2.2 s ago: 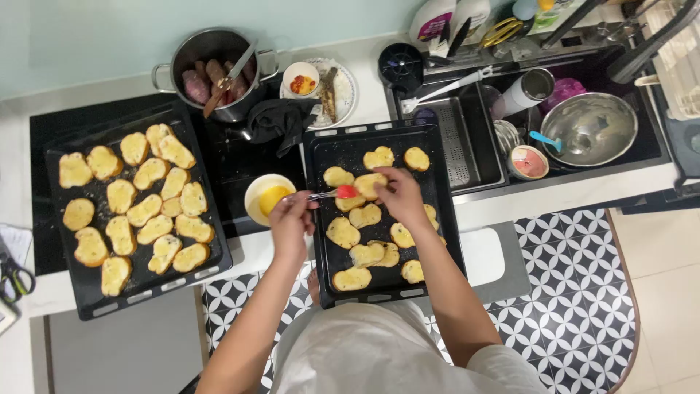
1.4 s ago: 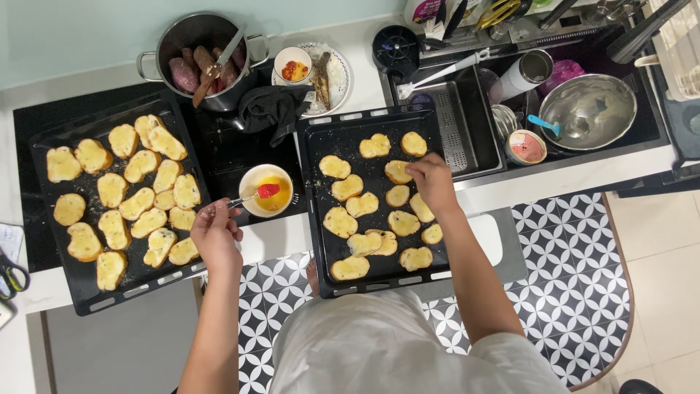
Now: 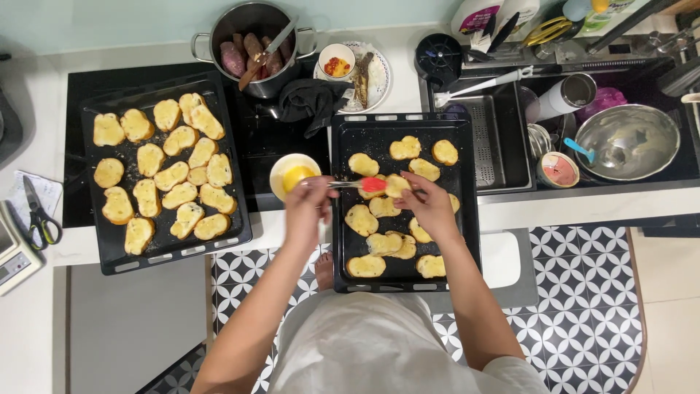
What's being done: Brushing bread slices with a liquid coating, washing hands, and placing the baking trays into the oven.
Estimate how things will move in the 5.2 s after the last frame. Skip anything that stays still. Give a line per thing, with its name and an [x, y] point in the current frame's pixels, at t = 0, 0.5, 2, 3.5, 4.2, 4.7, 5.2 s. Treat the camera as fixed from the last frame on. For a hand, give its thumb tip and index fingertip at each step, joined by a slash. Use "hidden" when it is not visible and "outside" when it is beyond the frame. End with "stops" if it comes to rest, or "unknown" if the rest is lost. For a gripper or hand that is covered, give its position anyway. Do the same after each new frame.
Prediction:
red silicone pastry brush: [359, 184] [381, 188] [366, 190] [326, 188] [355, 194] [310, 175] [286, 183]
small round bread slice: [397, 186] [409, 185] hidden hidden hidden [412, 201] [412, 201]
oval bread slice: [421, 230] [421, 230] [399, 203] hidden [416, 228] stops
long bread slice: [384, 243] [384, 243] [384, 243] [387, 205] [392, 197] [371, 146] [372, 144]
left hand: [322, 182]/[330, 181] [354, 180]/[358, 182] [340, 183]/[345, 185] [291, 187]/[298, 186] [324, 188]/[331, 189] [278, 180]/[283, 180] [278, 189]/[276, 185]
right hand: [401, 191]/[402, 174] [417, 191]/[417, 175] [399, 207]/[398, 189] [395, 210]/[395, 196] [404, 198]/[401, 185] [380, 144]/[389, 137] [437, 274]/[435, 252]

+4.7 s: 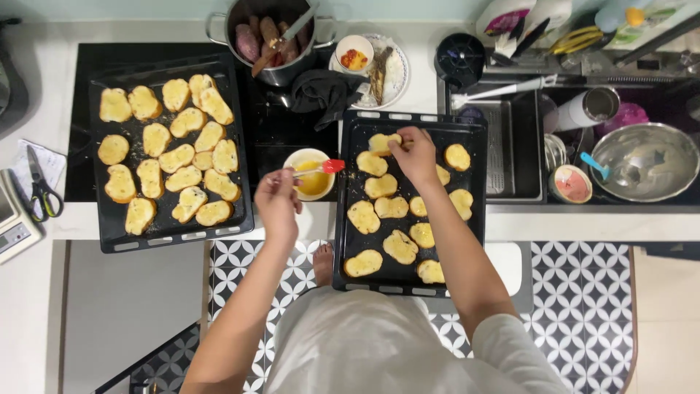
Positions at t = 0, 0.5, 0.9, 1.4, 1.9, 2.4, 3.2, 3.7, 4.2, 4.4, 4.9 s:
red silicone pastry brush: [319, 169] [294, 175] [308, 183] [338, 184] [364, 192] [349, 175] [302, 176] [300, 172] [385, 188] [392, 190] [293, 169]
notched bread slice: [431, 271] [432, 263] [430, 263] [394, 199] [404, 195] [416, 230] [426, 265] stops
kidney-shaped bread slice: [460, 204] [460, 204] [460, 204] [460, 204] [460, 204] [460, 204] [450, 197] [422, 200] [411, 188] [414, 188] [455, 205]
left hand: [286, 172]/[291, 172] [285, 181]/[283, 176] [283, 179]/[288, 182] [302, 183]/[311, 183] [332, 184]/[337, 187] [313, 171]/[320, 172] [273, 171]/[278, 174] [265, 169]/[274, 173] [356, 176]/[361, 178] [357, 176]/[362, 179] [271, 168]/[271, 167]
right hand: [393, 141]/[402, 134] [440, 277]/[440, 255] [432, 273]/[436, 259] [396, 204]/[397, 185] [406, 202]/[408, 182] [421, 229]/[419, 216] [446, 206]/[458, 188] [412, 209]/[415, 187] [402, 203]/[413, 176] [406, 203]/[415, 179] [444, 219]/[457, 201]

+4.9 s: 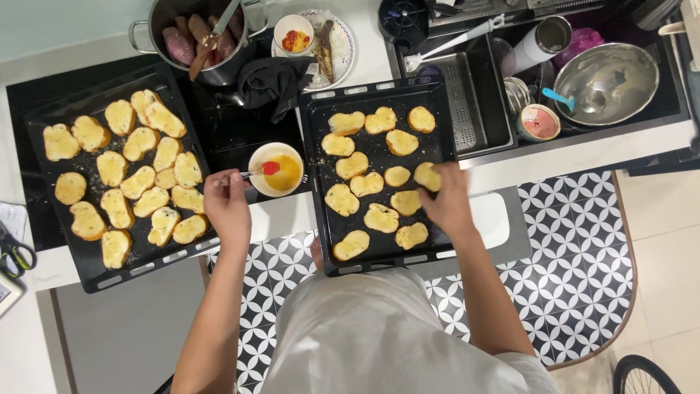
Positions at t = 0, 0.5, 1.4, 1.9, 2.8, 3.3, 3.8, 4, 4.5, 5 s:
red silicone pastry brush: [259, 171] [278, 181] [365, 188] [258, 173] [306, 182] [343, 191] [338, 185] [351, 187] [280, 182] [290, 183]
wide bread slice: [381, 218] [382, 213] [377, 178] [388, 224] stops
oblong bread slice: [351, 245] [351, 245] [351, 245] [351, 245] [364, 195] [371, 189] [373, 194] [371, 196] [360, 243] [355, 244]
left hand: [235, 175]/[236, 174] [248, 183]/[253, 184] [334, 183]/[337, 180] [238, 177]/[238, 175] [267, 185]/[276, 184] [310, 184]/[316, 185] [305, 179]/[312, 180] [320, 181]/[326, 183] [262, 180]/[260, 178] [257, 183]/[261, 184]
right hand: [421, 193]/[430, 172] [384, 230]/[387, 196] [379, 199]/[385, 163] [393, 242]/[380, 212] [366, 206]/[363, 183] [375, 203]/[370, 175] [380, 204]/[372, 179] [379, 203]/[372, 181] [364, 241]/[359, 230] [354, 223]/[345, 184]

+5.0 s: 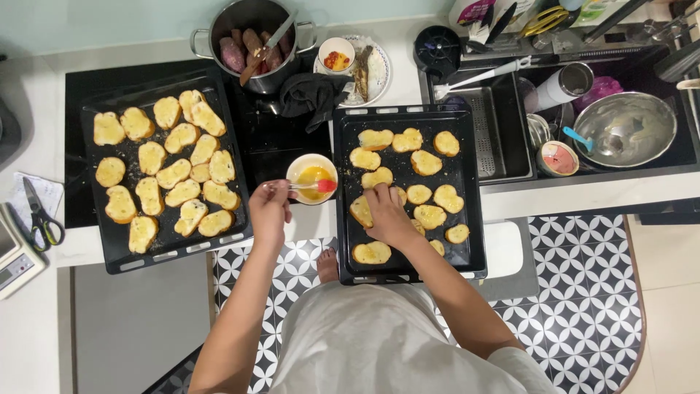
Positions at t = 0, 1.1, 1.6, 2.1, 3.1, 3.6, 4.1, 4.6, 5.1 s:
red silicone pastry brush: [313, 186] [291, 181] [299, 168] [50, 203] [46, 198] [70, 203] [77, 177] [97, 173] [106, 174]
small white bowl of yellow coating: [312, 178] [301, 178] [297, 174] [30, 205] [37, 202] [45, 200] stops
speckled bread slice: [362, 211] [406, 202] [408, 200] [421, 206] stops
broad bread slice: [222, 166] [222, 166] [222, 166] [222, 166] [199, 169] [122, 168] [126, 166] [120, 158] [123, 160]
left hand: [282, 182]/[285, 184] [316, 189]/[266, 179] [334, 187]/[274, 150] [114, 213]/outside [21, 194]/[25, 199] [49, 205]/[53, 205] [52, 181]/[60, 183] [75, 178]/[77, 175] [86, 179]/[86, 174]
right hand: [369, 231]/[364, 193] [398, 229]/[410, 182] [385, 204]/[404, 166] [245, 184]/[245, 171] [204, 165]/[215, 155] [142, 166]/[140, 151] [148, 162]/[144, 150] [147, 159]/[146, 146] [150, 157]/[154, 147]

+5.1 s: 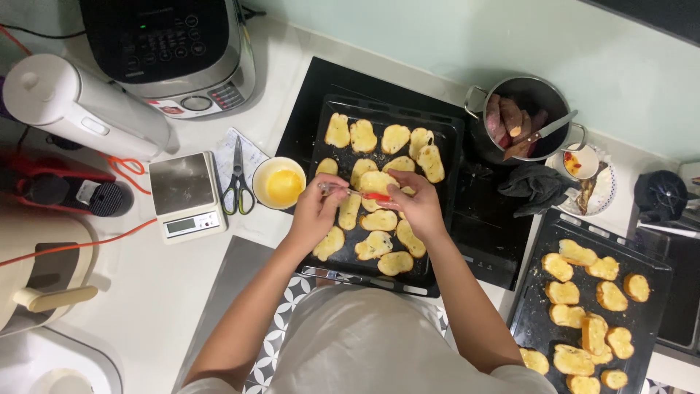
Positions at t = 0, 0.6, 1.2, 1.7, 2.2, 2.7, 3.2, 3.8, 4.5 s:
red silicone pastry brush: [363, 195] [266, 179] [279, 188] [329, 187] [326, 189] [313, 192] [256, 187] [277, 191] [332, 179]
broad bread slice: [377, 184] [426, 222] stops
tapered bread slice: [416, 188] [416, 188] [415, 196] [371, 193] [369, 194] [418, 174] [414, 196] stops
large long bread slice: [431, 163] [431, 163] [431, 163] [431, 163] [431, 163] [431, 160] [431, 156] [404, 173] [378, 191]
left hand: [344, 191]/[344, 186] [259, 177]/[256, 178] [251, 181]/[254, 186] [291, 179]/[297, 180] [297, 184]/[300, 185] [280, 191]/[283, 194] [236, 193]/[235, 192] [250, 189]/[254, 194] [312, 180]/[313, 181]
right hand: [391, 185]/[391, 173] [427, 216]/[426, 209] [418, 206]/[418, 179] [377, 193]/[375, 181] [374, 191]/[370, 178] [429, 169]/[431, 154] [422, 169]/[442, 144] [408, 179]/[417, 161] [382, 192]/[377, 179]

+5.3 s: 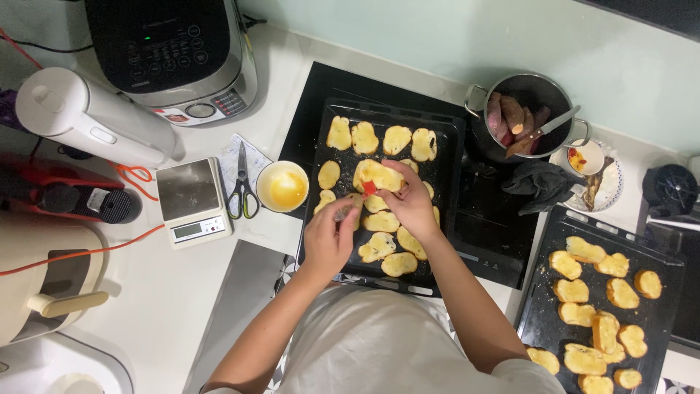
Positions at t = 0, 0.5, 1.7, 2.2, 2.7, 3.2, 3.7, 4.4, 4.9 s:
red silicone pastry brush: [362, 196] [363, 188] [282, 188] [309, 183] [330, 180] [356, 191] [356, 186] [297, 188] [281, 191]
large long bread slice: [378, 176] [371, 178] [422, 170] stops
bread slice with holes: [423, 144] [423, 144] [416, 131] [365, 189] [365, 188] [360, 173] [361, 174] [366, 179] [376, 174]
left hand: [354, 212]/[349, 203] [354, 204]/[353, 196] [262, 183]/[267, 185] [272, 182]/[279, 185] [303, 174]/[305, 179] [345, 206]/[342, 198] [345, 208]/[343, 198] [284, 200]/[280, 194] [266, 202]/[262, 197]
right hand: [378, 191]/[382, 163] [372, 194]/[377, 166] [414, 140]/[427, 131] [368, 193]/[368, 171] [365, 203]/[367, 170] [364, 197]/[367, 157] [366, 199]/[367, 154] [361, 181]/[365, 163] [386, 174]/[378, 156]

